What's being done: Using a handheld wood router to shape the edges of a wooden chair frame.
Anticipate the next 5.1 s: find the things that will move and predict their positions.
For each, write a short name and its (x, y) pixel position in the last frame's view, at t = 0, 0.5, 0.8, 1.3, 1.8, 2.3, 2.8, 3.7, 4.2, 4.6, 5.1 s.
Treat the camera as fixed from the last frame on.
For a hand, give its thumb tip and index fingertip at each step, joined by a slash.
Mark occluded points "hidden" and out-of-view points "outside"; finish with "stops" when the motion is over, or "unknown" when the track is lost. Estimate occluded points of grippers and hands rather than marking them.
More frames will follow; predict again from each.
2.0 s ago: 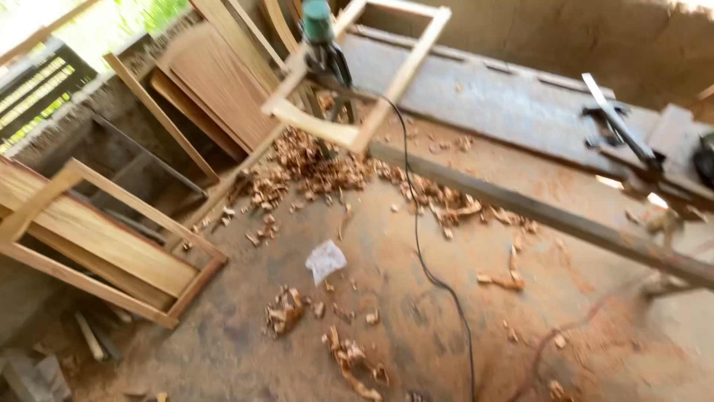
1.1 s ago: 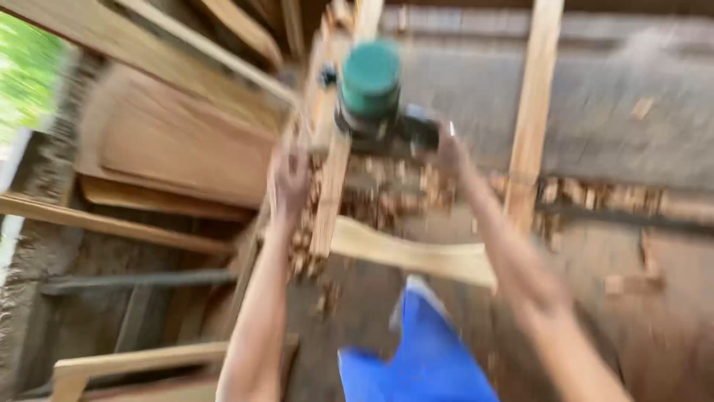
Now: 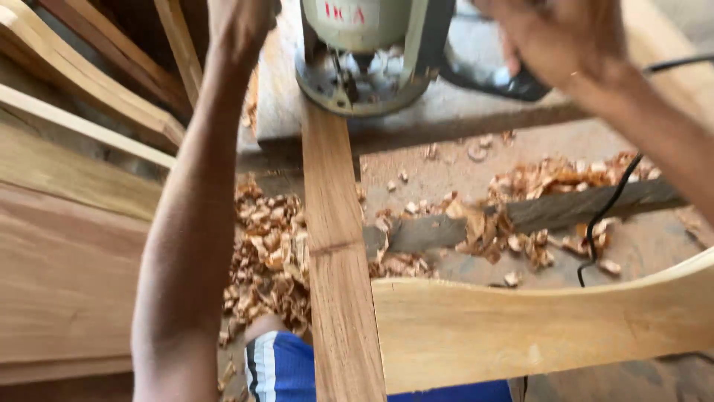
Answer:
green and grey handheld wood router: (374, 28) outside outside outside outside outside outside outside outside outside (314, 159)
left hand: (294, 8)/(306, 31) outside outside outside outside outside outside outside outside outside outside/(312, 9)
right hand: outside/(500, 30) (474, 80)/(449, 54) (449, 91)/(443, 88) (440, 93)/(437, 84) (433, 81)/(431, 69) (429, 72)/(428, 58) (433, 56)/(429, 42) (425, 45)/(418, 32) (409, 29)/(409, 27) (422, 75)/(415, 60) (432, 380)/(416, 375)

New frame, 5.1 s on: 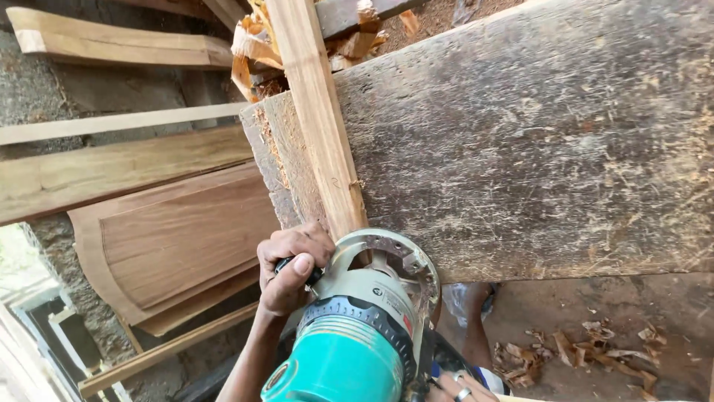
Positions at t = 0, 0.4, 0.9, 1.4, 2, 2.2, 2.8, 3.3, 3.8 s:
green and grey handheld wood router: (357, 329) (353, 318) (349, 256) (324, 195) (301, 100) (281, 77) (248, 20) outside outside
wooden chair frame with curved pale rail: (335, 179) (335, 179) (335, 179) (335, 179) (317, 214) (311, 199) (303, 161) (310, 145) (315, 138)
left hand: (305, 263)/(323, 264) (293, 244)/(316, 246) (265, 243)/(276, 214) (318, 254)/(307, 235) (346, 250)/(298, 236) (344, 252)/(296, 233) (344, 249)/(298, 228) (350, 246)/(307, 222) (348, 246)/(304, 218)
right hand: (449, 383)/(441, 377) (447, 375)/(443, 375) (397, 329)/(407, 310) (355, 288)/(362, 272) (344, 226)/(361, 214) (330, 200)/(349, 190) (301, 111)/(316, 105) (284, 30)/(298, 22) outside

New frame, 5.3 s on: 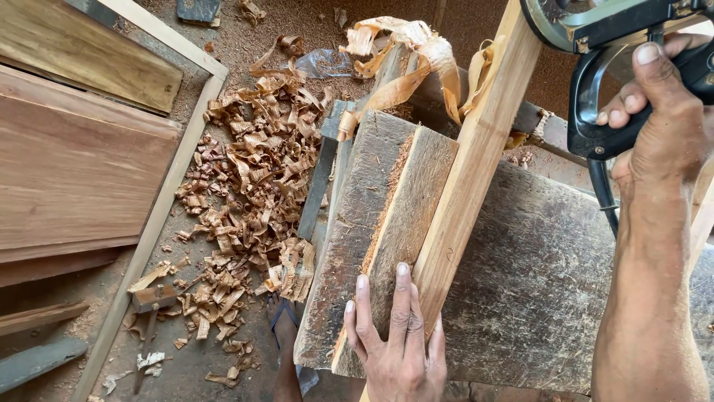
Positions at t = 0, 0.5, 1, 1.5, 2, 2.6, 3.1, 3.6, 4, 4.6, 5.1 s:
green and grey handheld wood router: (625, 28) (629, 23) (630, 18) (630, 21) (642, 10) (623, 15) (627, 2) outside outside outside (678, 308)
wooden chair frame with curved pale rail: (466, 184) (467, 185) (466, 185) (464, 186) (465, 184) (465, 184) (466, 184) (466, 183) (471, 176) (472, 217) (477, 229)
left hand: (436, 325)/(409, 286) (438, 325)/(408, 285) (437, 324)/(409, 284) (434, 324)/(407, 286) (434, 326)/(408, 286) (434, 324)/(409, 284) (434, 325)/(409, 285) (434, 324)/(408, 286) (439, 323)/(412, 282) (451, 327)/(426, 289) (464, 324)/(437, 288)
right hand: (641, 66)/(659, 71) (643, 61)/(663, 62) (644, 58)/(660, 59) (616, 93)/(642, 84) (631, 88)/(652, 94) (632, 71)/(648, 77) (636, 60)/(653, 65) (634, 54)/(654, 62) (629, 59)/(645, 51) outside outside

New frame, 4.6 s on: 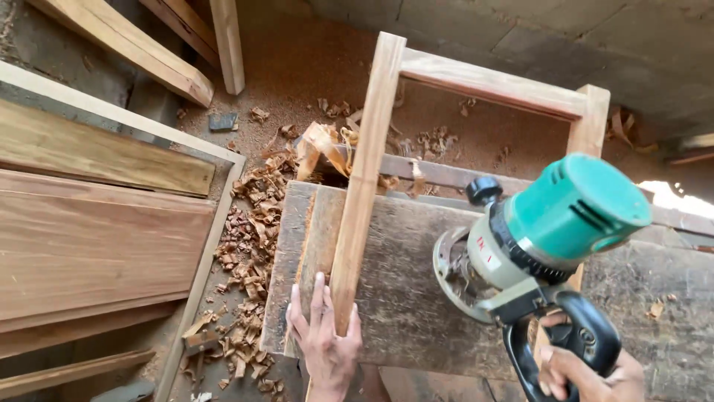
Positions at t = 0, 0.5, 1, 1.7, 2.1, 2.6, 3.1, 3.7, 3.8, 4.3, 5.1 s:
green and grey handheld wood router: (535, 240) (518, 283) (493, 318) (523, 310) (535, 313) (534, 272) (525, 287) (439, 368) (417, 373) (379, 392) outside
wooden chair frame with curved pale rail: (353, 234) (355, 242) (346, 300) (348, 308) (356, 272) (365, 252) (361, 271) (348, 289) (340, 296) (327, 341) (307, 349)
left hand: (351, 312)/(323, 284) (350, 305)/(329, 282) (321, 323)/(316, 298) outside outside outside outside outside/(313, 382) outside/(307, 377) outside/(303, 376) outside/(291, 382)
right hand: (552, 349)/(553, 320) (546, 386)/(544, 358) outside/(527, 389) (568, 388)/(568, 370) (576, 399)/(569, 373) (596, 365)/(592, 349) (581, 378)/(583, 363) outside outside outside outside

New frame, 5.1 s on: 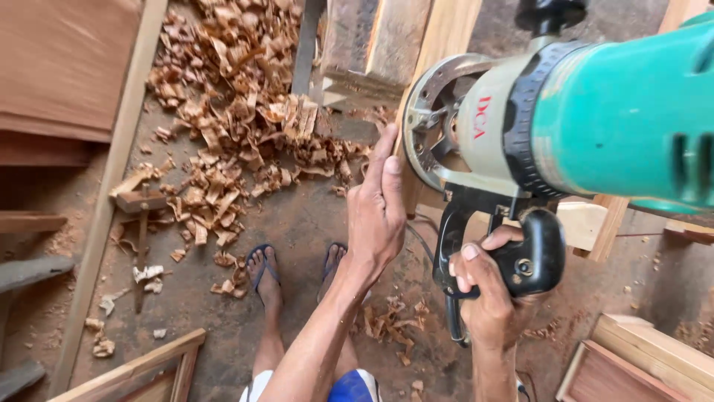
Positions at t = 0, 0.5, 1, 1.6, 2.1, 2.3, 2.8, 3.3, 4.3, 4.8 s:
green and grey handheld wood router: (541, 123) (537, 110) (557, 43) outside outside outside (556, 60) (544, 104) (519, 141) (499, 144)
wooden chair frame with curved pale rail: (452, 25) (430, 21) outside (422, 101) (445, 35) (435, 69) outside outside (424, 33) (417, 41)
right hand: (471, 249)/(495, 241) (466, 232)/(487, 229) (476, 186)/(500, 180) (504, 112)/(532, 101) (528, 41)/(553, 24) (510, 77)/(534, 62) (464, 202)/(487, 190) (458, 237)/(482, 225) (467, 263)/(484, 257) (466, 260)/(488, 249)

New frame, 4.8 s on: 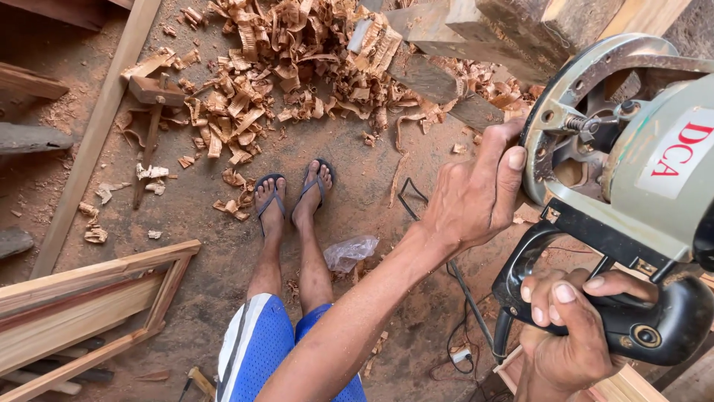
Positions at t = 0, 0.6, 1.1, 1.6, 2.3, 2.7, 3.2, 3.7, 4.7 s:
green and grey handheld wood router: (669, 179) (667, 178) (662, 176) outside outside outside outside outside outside
wooden chair frame with curved pale rail: (647, 17) (645, 14) (645, 13) (534, 154) (588, 75) (548, 82) (525, 216) outside outside
left hand: (516, 152)/(519, 119) (514, 151)/(519, 118) (511, 151)/(515, 120) (506, 155)/(514, 132) (523, 161)/(507, 134) (509, 164)/(489, 138) (479, 168)/(459, 159) (536, 167)/(499, 167) (597, 197)/(623, 205)
right hand: (565, 289)/(599, 288) (566, 288)/(601, 288) (570, 287)/(601, 285) (596, 253)/(623, 259) (707, 154)/outside outside outside outside outside

